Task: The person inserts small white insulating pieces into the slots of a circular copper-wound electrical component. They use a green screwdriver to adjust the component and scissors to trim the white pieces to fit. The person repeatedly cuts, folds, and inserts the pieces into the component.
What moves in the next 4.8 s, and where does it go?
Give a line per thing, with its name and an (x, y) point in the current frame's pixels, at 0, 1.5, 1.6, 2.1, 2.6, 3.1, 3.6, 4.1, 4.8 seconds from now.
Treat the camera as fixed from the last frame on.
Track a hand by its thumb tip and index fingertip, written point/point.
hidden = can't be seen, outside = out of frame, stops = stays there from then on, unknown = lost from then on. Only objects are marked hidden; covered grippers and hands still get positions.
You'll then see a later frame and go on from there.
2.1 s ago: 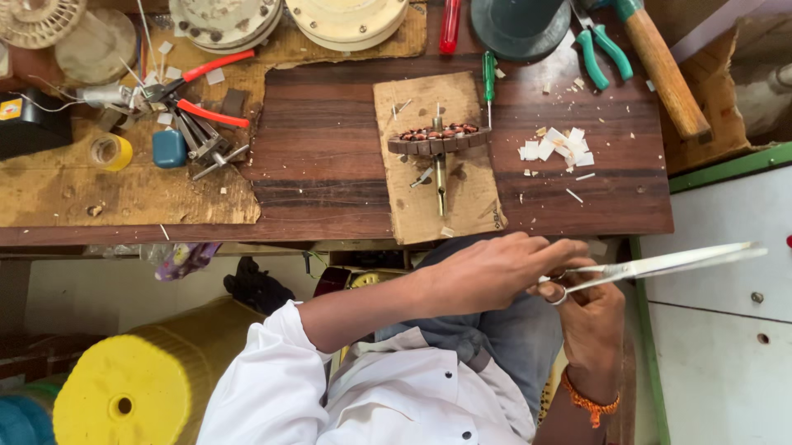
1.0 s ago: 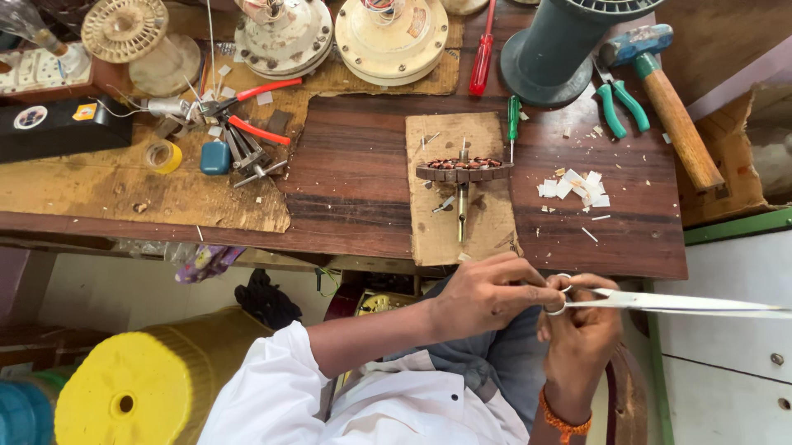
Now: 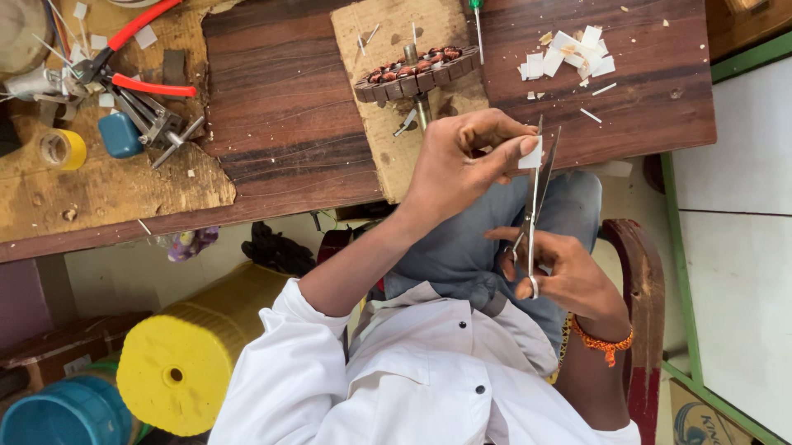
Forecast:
steel scissors: (535, 208) (550, 202) (553, 203) (610, 177) (545, 203) (546, 202) (551, 208) (737, 120) (663, 48)
small white insulating piece: (530, 152) (547, 148) (549, 148) (546, 120) (552, 137) (548, 138) (551, 144) (513, 136) (499, 178)
left hand: (530, 142)/(532, 138) (549, 131)/(545, 135) (551, 128)/(548, 131) (541, 122)/(532, 108) (544, 135)/(550, 124) (542, 131)/(546, 130) (550, 132)/(551, 136) (501, 139)/(507, 134) (486, 185)/(487, 177)
right hand: (512, 296)/(493, 242) (524, 284)/(515, 250) (528, 279)/(520, 258) (540, 259)/(529, 215) (508, 284)/(503, 232) (513, 285)/(508, 250) (524, 279)/(521, 266) (691, 171)/(703, 144) (502, 183)/(503, 155)

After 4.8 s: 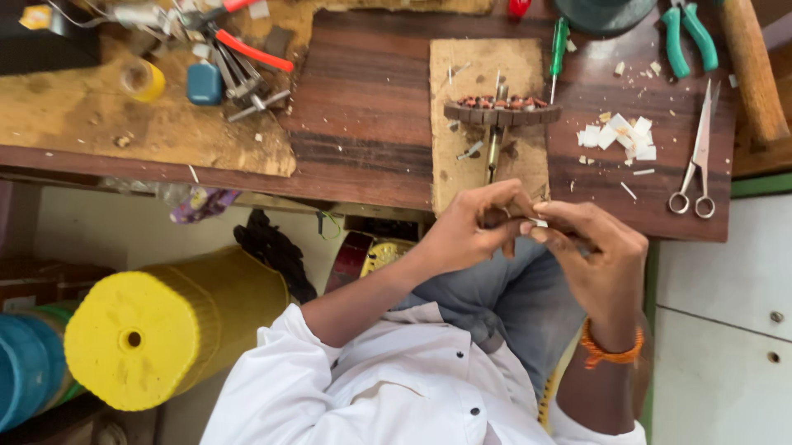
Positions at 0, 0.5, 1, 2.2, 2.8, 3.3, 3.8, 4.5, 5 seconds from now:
small white insulating piece: (540, 224) (547, 234) (555, 230) (575, 221) (565, 255) (560, 240) (542, 248) (516, 267) (559, 196)
left hand: (526, 228)/(528, 220) (542, 234)/(549, 226) (545, 235)/(549, 219) (564, 226)/(578, 205) (554, 256)/(559, 248) (550, 251)/(555, 241) (535, 263)/(541, 244) (489, 278)/(515, 267) (500, 188)/(530, 120)
right hand: (542, 229)/(550, 204) (551, 234)/(562, 231) (558, 226)/(572, 212) (576, 214)/(592, 211) (564, 242)/(585, 247) (570, 233)/(571, 230) (541, 242)/(558, 238) (522, 267)/(520, 264) (564, 193)/(573, 188)

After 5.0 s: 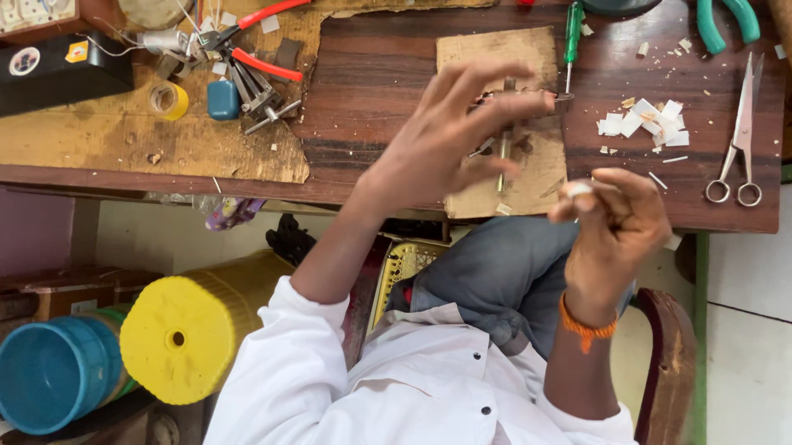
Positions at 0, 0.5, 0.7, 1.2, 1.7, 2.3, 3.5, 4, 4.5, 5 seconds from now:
copper-wound stator with shaft: (510, 105) (515, 98) (508, 104) (512, 106) (512, 108) (520, 112) (527, 89) (524, 94) (525, 91) (510, 124)
small white insulating piece: (578, 189) (561, 100) (544, 102) (546, 117) (555, 111) (543, 123) hidden hidden hidden (519, 135)
left hand: (514, 184)/(540, 112) (531, 114)/(549, 22) (532, 120)/(541, 23) (537, 121)/(540, 81) (547, 134)/(560, 73) (528, 135)/(542, 119) (541, 108)/(546, 97) (542, 103)/(546, 94) (539, 108)/(549, 93) (507, 149)/(534, 107)
right hand: (584, 186)/(594, 180) (570, 101)/(579, 101) (561, 103)/(563, 97) (563, 116)/(558, 110) (566, 111)/(570, 106) (566, 123)/(560, 117) (555, 92)/(550, 87) (571, 113)/(557, 83) (560, 120)/(547, 89) (524, 144)/(551, 92)

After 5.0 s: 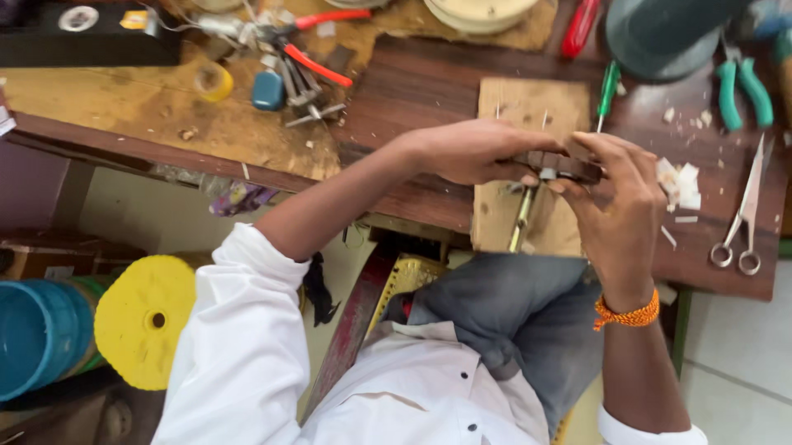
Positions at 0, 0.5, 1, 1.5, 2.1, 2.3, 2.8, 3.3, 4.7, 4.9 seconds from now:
copper-wound stator with shaft: (544, 163) (548, 164) (536, 166) (544, 174) (547, 179) (548, 180) (548, 183) (549, 187) (553, 199) (552, 198)
small white insulating piece: (547, 174) (549, 179) (533, 178) (546, 188) (547, 192) (548, 193) hidden hidden hidden hidden
left hand: (532, 186)/(562, 151) (528, 192)/(560, 141) (494, 189)/(539, 150) (537, 198)/(545, 146) (535, 196)/(547, 159) (537, 199)/(550, 161) (538, 200)/(549, 163) (537, 202)/(550, 166) (542, 231)/(547, 191) (541, 230)/(542, 190)
right hand: (551, 184)/(586, 141) (550, 185)/(572, 140) (542, 185)/(555, 144) (542, 194)/(565, 150) (542, 192)/(564, 163) (543, 194)/(565, 165) (543, 193)/(563, 167) (548, 199)/(566, 164) (560, 213)/(576, 204) (560, 208)/(576, 202)

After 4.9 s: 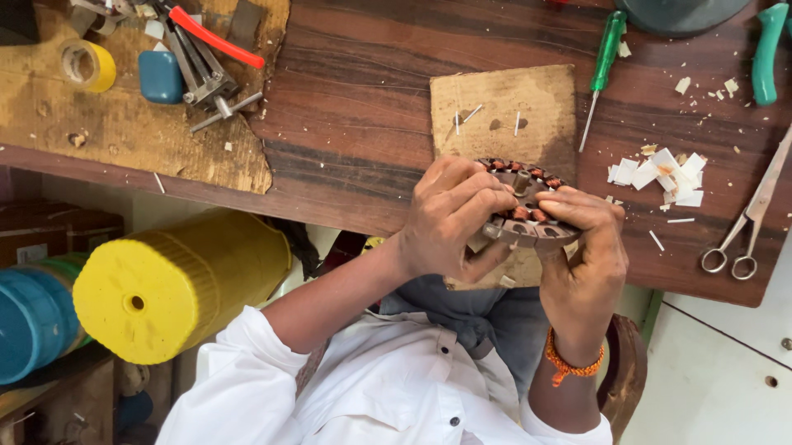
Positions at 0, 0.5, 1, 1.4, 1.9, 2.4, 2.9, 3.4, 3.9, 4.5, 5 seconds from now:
green screwdriver: (601, 72) (601, 72) (601, 72) (601, 72) (601, 72) (694, 85) (626, 308) (615, 303) (609, 297) (683, 335) (632, 303)
left hand: (507, 240)/(507, 201) (524, 228)/(536, 207) (510, 213)/(524, 190) (512, 216)/(545, 188) (506, 205)/(551, 192) (514, 222)/(558, 193) (505, 223)/(558, 197) (519, 229)/(558, 194) (525, 222)/(553, 197) (504, 236)/(563, 182) (517, 237)/(545, 209)
right hand: (527, 221)/(548, 209) (541, 220)/(573, 186) (531, 200)/(543, 188) (531, 210)/(564, 174) (650, 106)/(640, 95) (653, 116)/(685, 66) (613, 284)/(667, 298) (591, 280)/(636, 287) (580, 277)/(605, 269) (670, 315)/(739, 319) (611, 285)/(655, 289)

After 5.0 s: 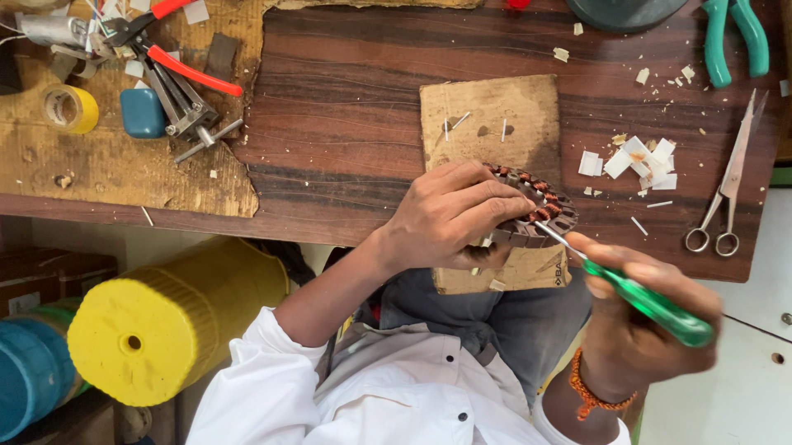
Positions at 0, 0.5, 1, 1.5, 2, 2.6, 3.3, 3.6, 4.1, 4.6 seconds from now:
copper-wound stator with shaft: (515, 208) (515, 207) (516, 200) (501, 168) (509, 170) (514, 174) (510, 172) (513, 169) (502, 181) (502, 181)
green screwdriver: (621, 286) (608, 278) (733, 284) (603, 322) (604, 307) (629, 369) (576, 344) (584, 333) (615, 223) (615, 223)
left hand: (505, 234)/(528, 203) (507, 233)/(527, 199) (497, 223)/(535, 189) (489, 193)/(543, 161) (497, 194)/(543, 156) (504, 194)/(549, 157) (491, 192)/(540, 158) (495, 189)/(544, 157) (490, 231)/(511, 133) (411, 284)/(442, 215)
right hand: (600, 270)/(643, 270) (598, 241)/(646, 232) (742, 263)/(761, 235) (586, 260)/(622, 248) (580, 233)/(616, 229) (613, 272)/(641, 260) (567, 250)/(596, 238) (575, 241)/(607, 238) (695, 139)/(709, 99) (588, 171)/(594, 149)

